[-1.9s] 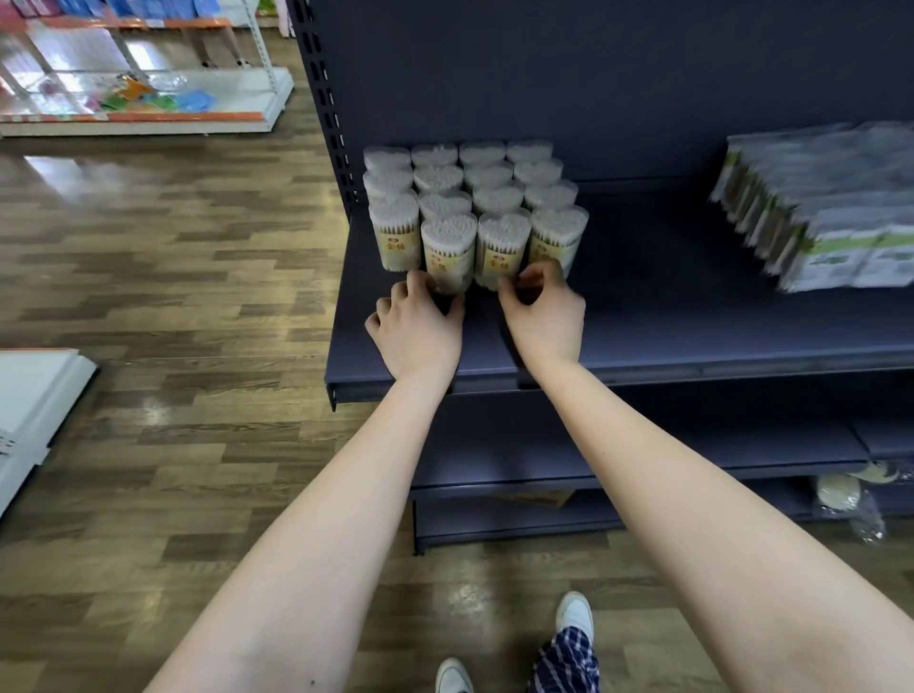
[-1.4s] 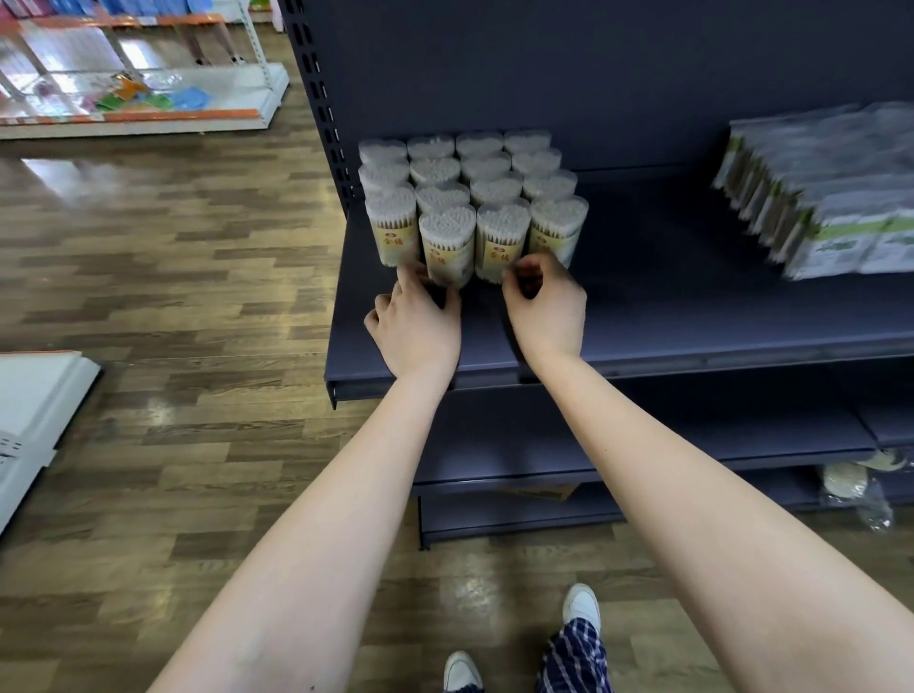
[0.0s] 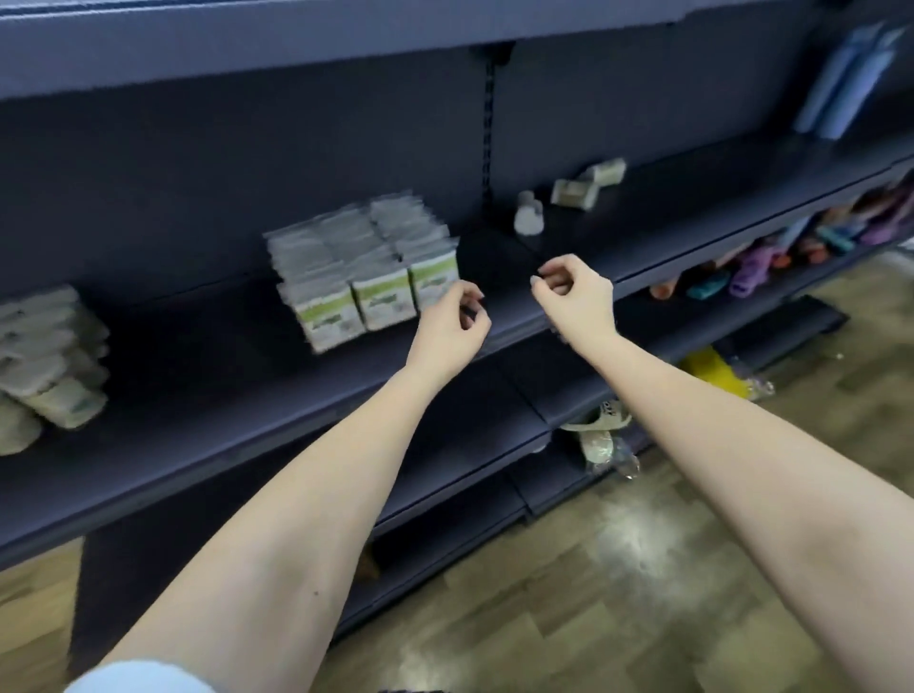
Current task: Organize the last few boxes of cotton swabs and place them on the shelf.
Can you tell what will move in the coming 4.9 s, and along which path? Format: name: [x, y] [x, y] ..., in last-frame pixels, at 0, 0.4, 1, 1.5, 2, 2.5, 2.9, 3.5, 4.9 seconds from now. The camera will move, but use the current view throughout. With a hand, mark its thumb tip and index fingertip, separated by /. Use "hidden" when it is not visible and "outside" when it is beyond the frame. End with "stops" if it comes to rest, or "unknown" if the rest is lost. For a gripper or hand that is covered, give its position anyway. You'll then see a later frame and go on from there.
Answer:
heart-shaped cotton swab box: [528, 214] [528, 214] [527, 226] [518, 229] [517, 225] [506, 238] [506, 241] [536, 237] [523, 240]
heart-shaped cotton swab box: [574, 194] [574, 194] [574, 194] [576, 192] [570, 188] [544, 211] [544, 213] [551, 215] [561, 222]
left hand: [481, 312]/[483, 297] [595, 270]/[595, 257] [545, 194]/[525, 176] [540, 206]/[519, 208] [536, 202]/[509, 190] [537, 250]/[500, 226] [520, 242]/[511, 220] [569, 208]/[523, 184] [561, 248]/[517, 228]
right hand: [534, 280]/[539, 277] [645, 267]/[654, 265] [622, 182]/[629, 177] [584, 207]/[579, 184] [577, 194]/[569, 163] [545, 228]/[534, 179] [544, 230]/[542, 197] [555, 218]/[545, 193] [570, 242]/[560, 211]

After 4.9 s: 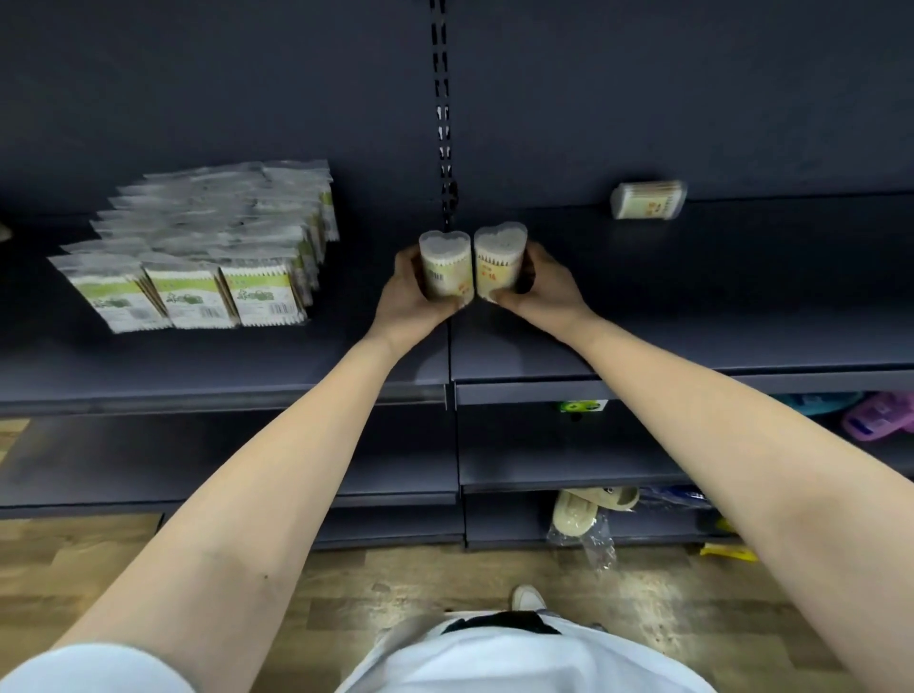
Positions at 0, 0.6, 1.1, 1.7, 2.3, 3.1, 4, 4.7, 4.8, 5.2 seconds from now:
heart-shaped cotton swab box: [447, 267] [396, 258] [150, 299] outside outside outside outside outside stops
heart-shaped cotton swab box: [498, 259] [451, 223] [244, 252] outside outside outside outside outside stops
left hand: [468, 299]/[427, 251] [413, 280]/[376, 242] [144, 308]/[83, 289] outside outside outside outside outside outside [192, 428]/[210, 379]
right hand: [492, 294]/[508, 242] [447, 255]/[458, 217] [248, 298]/[250, 245] outside outside outside outside outside outside [283, 453]/[343, 422]

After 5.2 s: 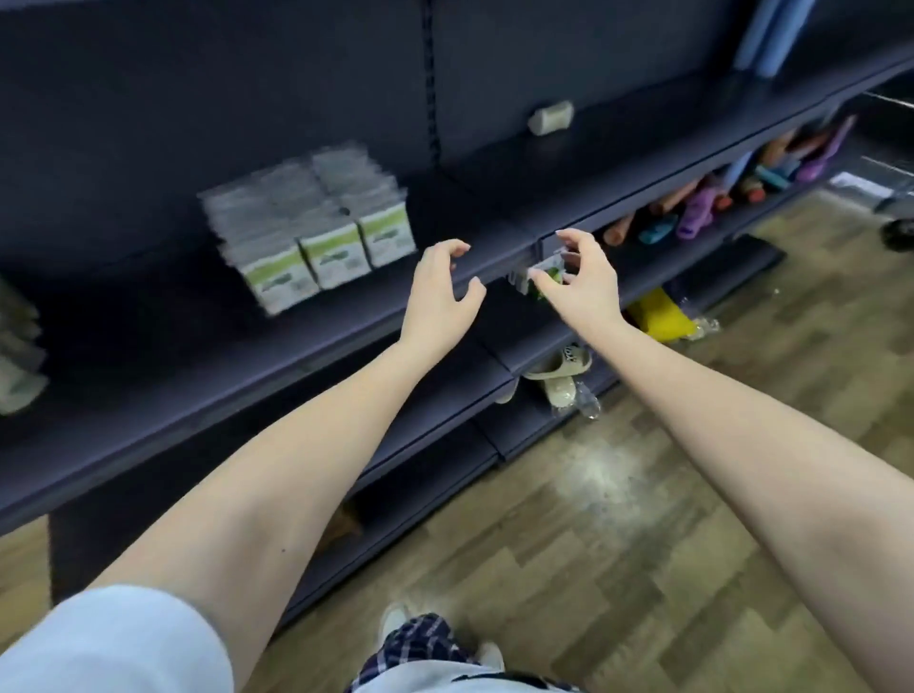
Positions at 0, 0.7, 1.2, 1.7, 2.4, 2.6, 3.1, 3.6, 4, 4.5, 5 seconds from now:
heart-shaped cotton swab box: [550, 119] [550, 119] [556, 121] [522, 132] [262, 236] [166, 331] outside outside outside outside outside
left hand: [474, 277]/[465, 247] [557, 146]/[546, 125] [574, 132]/[550, 113] [544, 120]/[511, 116] [280, 261]/[225, 267] [166, 429]/[84, 447] outside outside outside outside outside
right hand: [529, 270]/[554, 236] [612, 145]/[632, 122] [651, 128]/[651, 107] [557, 131]/[546, 109] [301, 257]/[275, 218] [208, 356]/[168, 301] outside outside outside outside outside

